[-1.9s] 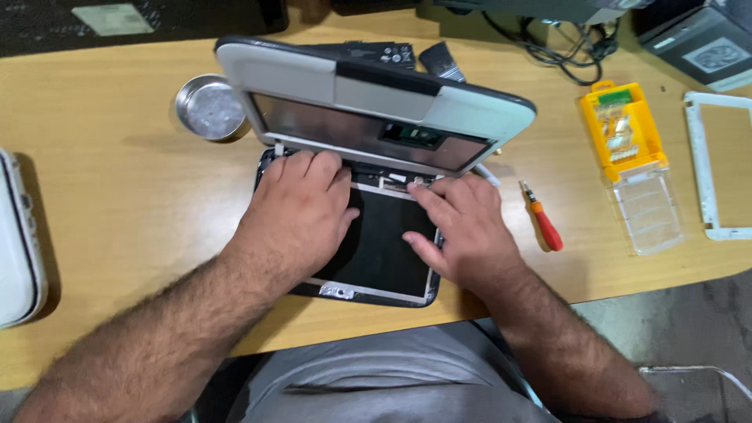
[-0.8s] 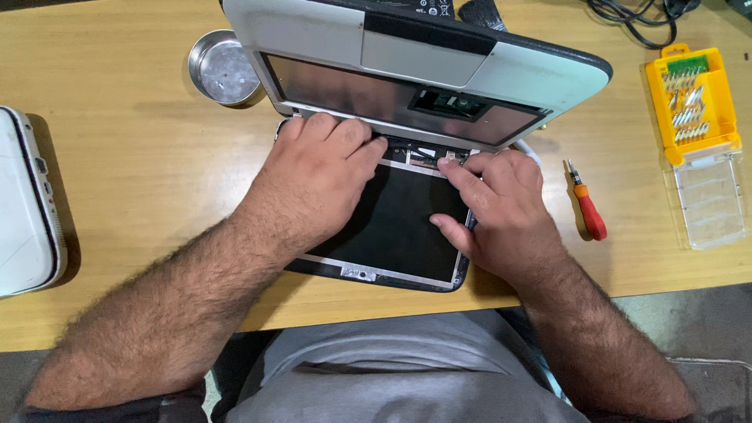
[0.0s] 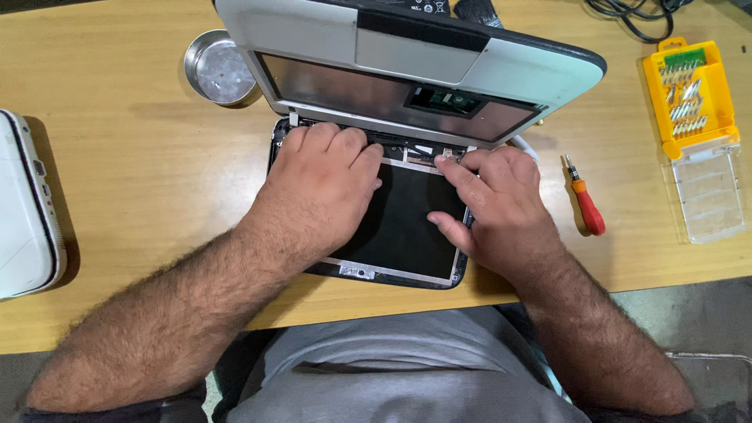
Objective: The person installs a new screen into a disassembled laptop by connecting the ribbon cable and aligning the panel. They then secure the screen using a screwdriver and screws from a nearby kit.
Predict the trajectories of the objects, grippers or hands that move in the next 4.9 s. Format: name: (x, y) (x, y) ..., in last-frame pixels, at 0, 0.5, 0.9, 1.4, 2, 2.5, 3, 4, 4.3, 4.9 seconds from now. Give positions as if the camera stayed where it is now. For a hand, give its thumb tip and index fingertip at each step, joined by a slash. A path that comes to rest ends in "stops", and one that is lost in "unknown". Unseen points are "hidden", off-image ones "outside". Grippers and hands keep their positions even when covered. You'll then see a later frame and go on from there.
small grey and black laptop: (390, 134) (390, 134) (390, 134) (390, 134) (384, 132) (382, 132) (379, 139) (379, 155) stops
left hand: (376, 181)/(373, 156) (383, 194)/(369, 150) (395, 202)/(372, 141) (396, 199)/(390, 144) (363, 233)/(371, 156) (300, 164)/(276, 101) (284, 175)/(278, 125) (336, 277)/(371, 181) (342, 278)/(387, 190) (346, 276)/(383, 182)
right hand: (428, 215)/(441, 160) (429, 215)/(441, 159) (427, 215)/(441, 161) (429, 216)/(441, 162) (454, 226)/(475, 179) (463, 219)/(476, 176) (477, 220)/(485, 165) (473, 262)/(477, 264) (475, 270)/(477, 259) (468, 272)/(476, 255)

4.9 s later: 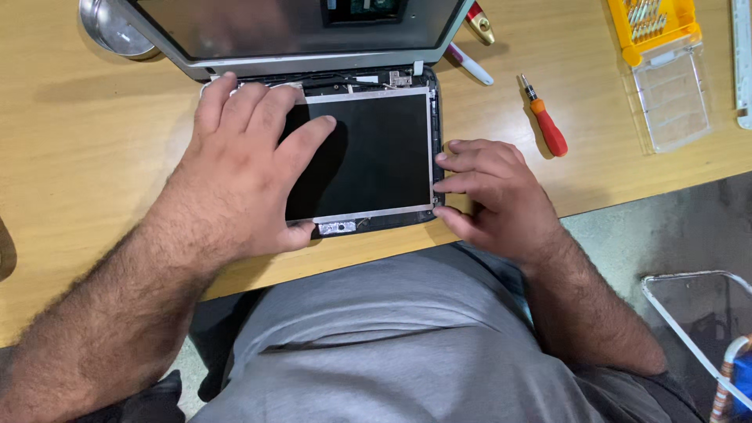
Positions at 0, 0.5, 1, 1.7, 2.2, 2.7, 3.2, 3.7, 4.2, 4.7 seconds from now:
small grey and black laptop: (320, 89) (322, 89) (323, 91) (318, 81) (315, 69) stops
left hand: (306, 230)/(325, 120) (300, 224)/(312, 129) (305, 219)/(311, 139) (294, 200)/(301, 124) (334, 203)/(323, 106) (391, 171)/(374, 116) (353, 98)/(358, 105) (345, 110)/(357, 96) (347, 111)/(359, 94) (354, 106)/(362, 101)
right hand: (434, 210)/(438, 190) (429, 215)/(439, 187) (429, 215)/(437, 188) (402, 202)/(413, 117) (406, 226)/(407, 145) (400, 224)/(407, 155) stops

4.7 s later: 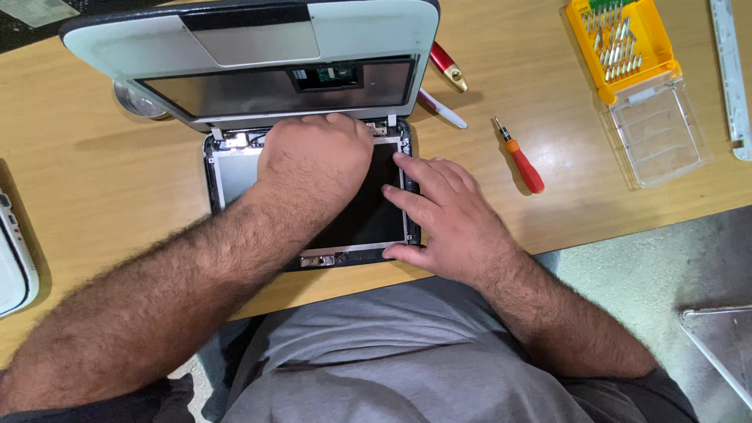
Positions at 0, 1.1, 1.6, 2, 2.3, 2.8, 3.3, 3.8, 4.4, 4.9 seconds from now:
left hand: (339, 150)/(346, 145) (313, 136)/(310, 146) (340, 144)/(343, 145) (344, 138)/(346, 138) (362, 141)/(366, 140) (375, 132)/(374, 142) (383, 136)/(385, 132) (371, 149)/(373, 141) (375, 154)/(380, 135) (342, 159)/(355, 128)
right hand: (386, 258)/(387, 191) (388, 259)/(388, 192) (385, 258)/(393, 189) (389, 261)/(393, 194) (389, 259)/(394, 196) (388, 260)/(392, 194) (386, 260)/(393, 190) (388, 262)/(396, 183) (391, 271)/(395, 166) (378, 233)/(375, 141)

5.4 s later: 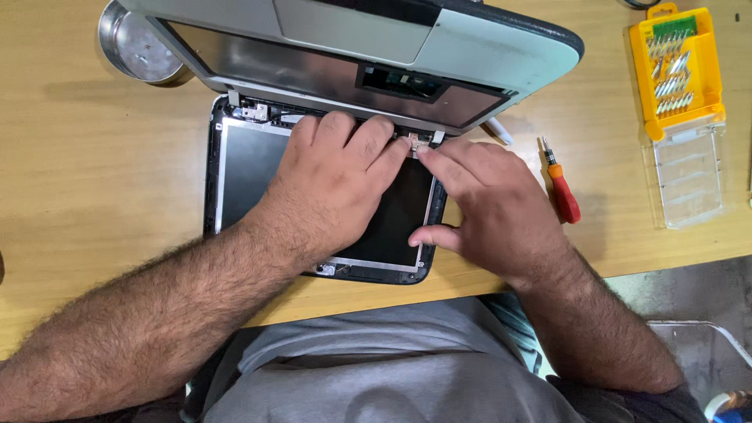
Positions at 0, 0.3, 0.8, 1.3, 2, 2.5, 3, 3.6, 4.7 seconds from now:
left hand: (388, 166)/(402, 136) (381, 157)/(392, 146) (371, 164)/(382, 143) (325, 173)/(326, 154) (241, 143)/(213, 99) (238, 144)/(209, 94) (236, 137)/(166, 101) (325, 204)/(307, 140) (333, 199)/(313, 136)
right hand: (402, 252)/(421, 154) (410, 256)/(416, 157) (411, 251)/(408, 150) (421, 236)/(410, 145) (372, 197)/(377, 122) (358, 190)/(352, 131) (339, 200)/(330, 131) (335, 204)/(339, 139) (342, 206)/(350, 139)

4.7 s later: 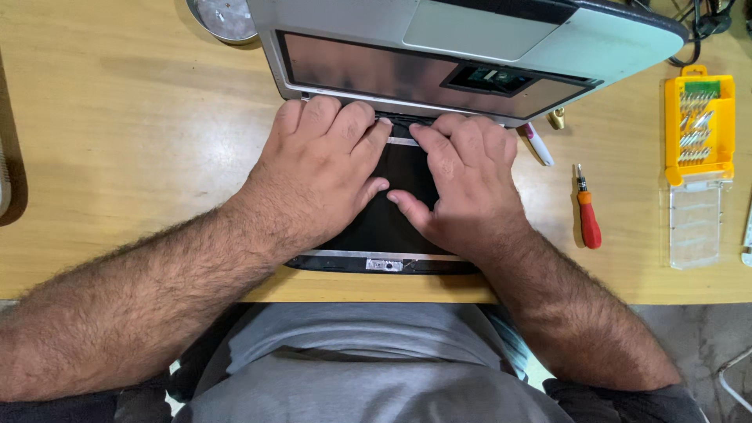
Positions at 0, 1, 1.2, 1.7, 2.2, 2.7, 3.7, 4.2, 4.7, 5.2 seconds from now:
red and orange screwdriver: (586, 210) (586, 210) (586, 210) (586, 210) (586, 210) (586, 210) (586, 210) (744, 280) outside (723, 247)
yellow bit case with clear lid: (698, 168) (698, 168) (698, 168) (698, 168) (698, 168) (698, 168) (698, 168) (698, 168) (704, 169) (682, 156)
left hand: (384, 186)/(382, 120) (391, 189)/(390, 121) (392, 190)/(392, 123) (391, 194)/(393, 123) (215, 60)/(235, 66) (290, 147)/(288, 92) (282, 96)/(273, 43) unknown
right hand: (389, 194)/(417, 130) (392, 193)/(422, 131) (390, 194)/(424, 134) (405, 199)/(434, 135) (443, 252)/(459, 214) (423, 252)/(436, 219) (587, 229)/(622, 202) outside outside (707, 248)/(699, 238)

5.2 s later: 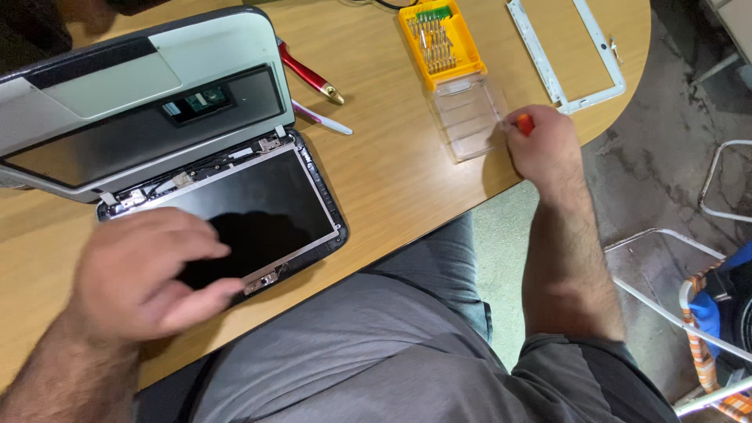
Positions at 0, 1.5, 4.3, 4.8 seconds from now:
red and orange screwdriver: (523, 122) (446, 161) hidden (492, 102)
yellow bit case with clear lid: (455, 76) (387, 115) (389, 121) (389, 121)
left hand: (246, 285)/(223, 255) (269, 282)/(259, 254) (378, 286)/(373, 216) (379, 286)/(379, 214)
right hand: (514, 129)/(508, 125) (433, 169)/(430, 139) unknown

